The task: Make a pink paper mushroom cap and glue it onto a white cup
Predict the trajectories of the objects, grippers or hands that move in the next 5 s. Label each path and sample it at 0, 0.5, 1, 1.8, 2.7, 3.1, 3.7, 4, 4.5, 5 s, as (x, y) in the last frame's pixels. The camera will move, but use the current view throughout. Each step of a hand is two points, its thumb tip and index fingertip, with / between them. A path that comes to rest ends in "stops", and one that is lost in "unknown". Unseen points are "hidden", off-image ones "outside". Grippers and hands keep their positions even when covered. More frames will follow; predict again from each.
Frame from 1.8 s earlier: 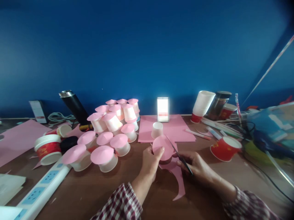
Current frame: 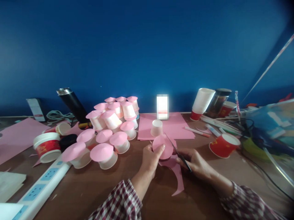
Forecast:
pink paper circle: (163, 147) (163, 146) (162, 146) (162, 147) (162, 146) (159, 144) (158, 143) (158, 143) (161, 143) (162, 144)
left hand: (165, 144)/(164, 146) (164, 143)/(164, 144) (163, 144)/(163, 144) (164, 144)/(164, 146) (164, 143)/(164, 145) (161, 142)/(160, 144) (159, 140)/(160, 139) (160, 140)/(160, 141) (163, 142)/(163, 143) (164, 143)/(164, 144)
right hand: (175, 160)/(171, 156) (175, 162)/(171, 155) (175, 162)/(171, 155) (175, 162)/(171, 156) (175, 161)/(171, 155) (175, 162)/(170, 156) (185, 157)/(175, 155) (174, 158)/(172, 150) (173, 153)/(170, 145) (173, 156)/(168, 148)

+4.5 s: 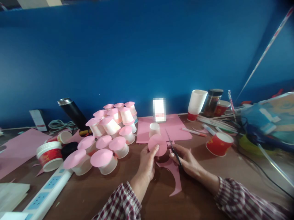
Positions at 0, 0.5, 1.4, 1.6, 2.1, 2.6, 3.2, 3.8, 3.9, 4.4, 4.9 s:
black-handled scissors: (174, 152) (174, 153) (174, 154) (173, 154) (173, 154) (173, 153) (174, 153) (173, 154) (173, 154) (174, 152) (180, 149)
right hand: (170, 154)/(167, 147) (169, 157)/(165, 150) (170, 158)/(165, 151) (169, 158)/(165, 151) (169, 158)/(165, 154) (169, 157)/(167, 154) (169, 159)/(166, 155) (169, 159)/(167, 157) (169, 158)/(167, 158) (170, 156)/(169, 152) (175, 152)/(172, 143)

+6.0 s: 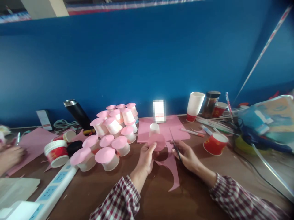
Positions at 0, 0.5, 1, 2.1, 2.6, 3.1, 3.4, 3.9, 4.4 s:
black-handled scissors: (175, 147) (174, 150) stops
right hand: (171, 151)/(171, 144) (170, 154)/(167, 147) (169, 156)/(166, 150) (168, 156)/(166, 153) stops

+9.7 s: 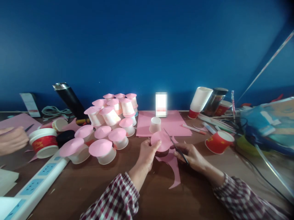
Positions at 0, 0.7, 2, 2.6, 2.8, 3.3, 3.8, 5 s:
pink paper circle: (160, 141) (160, 141) (158, 140) (155, 136) (151, 131) (148, 130) (147, 127) (145, 126)
black-handled scissors: (177, 149) (177, 149) (176, 149) (180, 145) (176, 144) (179, 145) (176, 152) (175, 159)
left hand: (162, 140)/(162, 142) (162, 139)/(162, 141) (160, 138)/(159, 139) (156, 136)/(155, 137) (152, 134)/(151, 135) (150, 132)/(148, 133) (146, 130)/(144, 131) (144, 129)/(141, 132)
right hand: (173, 154)/(170, 149) (173, 153)/(170, 150) (172, 153)/(171, 151) (175, 148)/(173, 143) (176, 150)/(177, 144) (187, 150)/(180, 140) (186, 157)/(177, 148) (182, 162)/(172, 157)

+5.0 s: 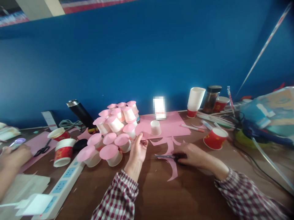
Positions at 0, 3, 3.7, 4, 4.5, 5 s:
pink paper circle: (144, 130) (152, 136) (145, 149) (148, 148) (148, 150) (154, 146)
black-handled scissors: (174, 157) (188, 164) (188, 164) (188, 164) (192, 176) (185, 178)
white and blue glue stick: (207, 125) (196, 107) (183, 128) (177, 138) stops
left hand: (143, 133)/(141, 135) (152, 136)/(150, 137) (145, 152)/(143, 151) (148, 152)/(146, 152) (146, 153)/(144, 154) (152, 149)/(151, 150)
right hand: (180, 159)/(171, 156) (195, 114)/(193, 113) unknown

